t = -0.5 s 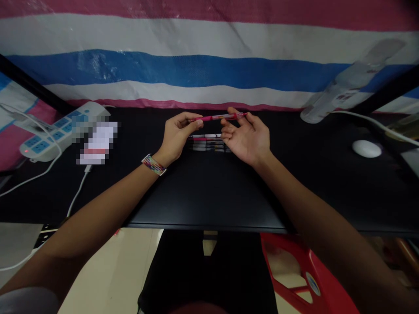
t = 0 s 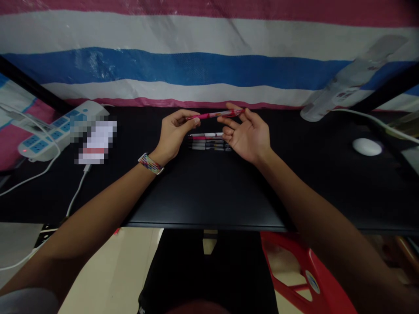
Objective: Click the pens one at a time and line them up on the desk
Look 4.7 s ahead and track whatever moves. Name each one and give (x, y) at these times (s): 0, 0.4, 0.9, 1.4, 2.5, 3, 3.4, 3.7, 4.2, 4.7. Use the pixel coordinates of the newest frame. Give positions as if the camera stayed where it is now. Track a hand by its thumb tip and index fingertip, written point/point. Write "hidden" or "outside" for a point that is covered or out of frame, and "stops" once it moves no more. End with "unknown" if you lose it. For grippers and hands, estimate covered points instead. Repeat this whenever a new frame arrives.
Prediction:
red pen with clear barrel: (215, 114) (214, 122) (213, 131) (213, 131) (213, 132) (215, 132) (216, 132) (215, 132) (214, 132) (211, 133)
left hand: (202, 118)/(199, 116) (201, 123)/(201, 120) (197, 131)/(203, 130) (197, 130)/(203, 129) (199, 116)/(205, 121) (202, 116)/(206, 123) (202, 117)/(206, 124) (202, 116)/(207, 121) (202, 117)/(206, 124) (184, 123)/(189, 119)
right hand: (244, 102)/(229, 106) (228, 121)/(228, 121) (226, 130)/(221, 131) (228, 132)/(221, 132) (227, 131)/(220, 117) (230, 131)/(224, 117) (231, 131)/(222, 120) (229, 129)/(219, 117) (227, 129)/(219, 119) (241, 124)/(234, 117)

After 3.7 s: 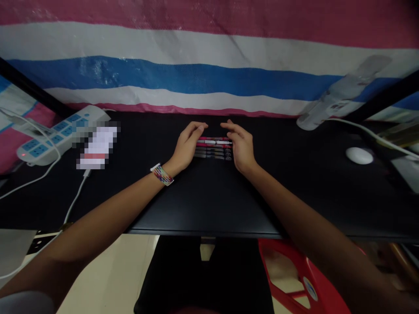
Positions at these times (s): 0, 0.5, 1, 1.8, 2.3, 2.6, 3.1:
left hand: (203, 124)/(207, 128) (202, 124)/(206, 131) (185, 128)/(189, 125) (176, 128)/(168, 117) stops
right hand: (229, 135)/(219, 124) (227, 136)/(219, 126) (240, 131)/(234, 124) (250, 132)/(254, 123) (249, 132)/(254, 122) (246, 131)/(254, 121) (246, 130)/(254, 120)

